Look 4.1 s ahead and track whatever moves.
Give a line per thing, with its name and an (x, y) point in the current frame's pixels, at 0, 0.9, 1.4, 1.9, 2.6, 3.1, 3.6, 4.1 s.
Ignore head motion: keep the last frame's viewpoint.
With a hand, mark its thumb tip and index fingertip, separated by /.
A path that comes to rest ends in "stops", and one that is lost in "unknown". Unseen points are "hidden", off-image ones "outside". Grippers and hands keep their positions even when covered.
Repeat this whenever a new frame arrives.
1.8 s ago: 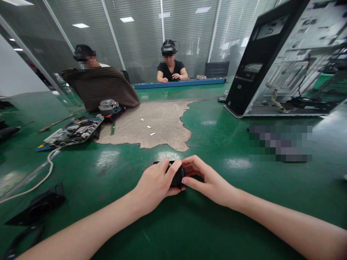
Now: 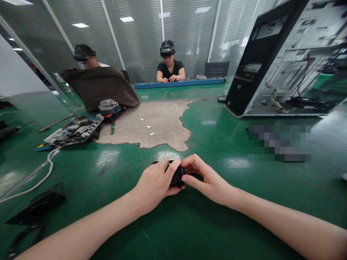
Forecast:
right hand: (183, 177)/(181, 169) (184, 184)/(183, 172) stops

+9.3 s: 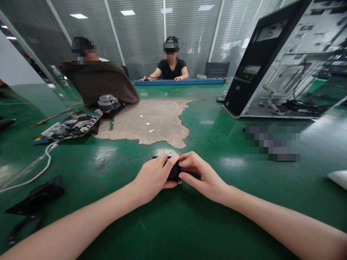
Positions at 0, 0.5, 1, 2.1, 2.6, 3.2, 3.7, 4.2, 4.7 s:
right hand: (182, 177)/(181, 171) (182, 176)/(181, 170) (182, 177)/(181, 171) (182, 176)/(179, 164) (181, 177)/(179, 165) (184, 176)/(182, 165) (178, 175)/(180, 165) stops

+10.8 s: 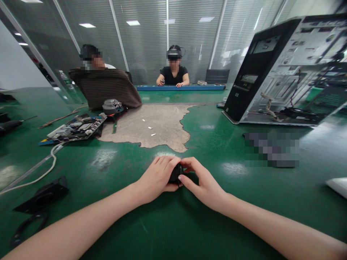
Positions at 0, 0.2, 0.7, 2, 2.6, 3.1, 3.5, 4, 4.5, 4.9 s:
right hand: (181, 177)/(179, 165) (182, 179)/(179, 170) (182, 178)/(179, 169) (183, 178)/(181, 174) (183, 177)/(181, 172) (183, 177)/(180, 171) (182, 179)/(179, 170) (182, 178)/(179, 168) stops

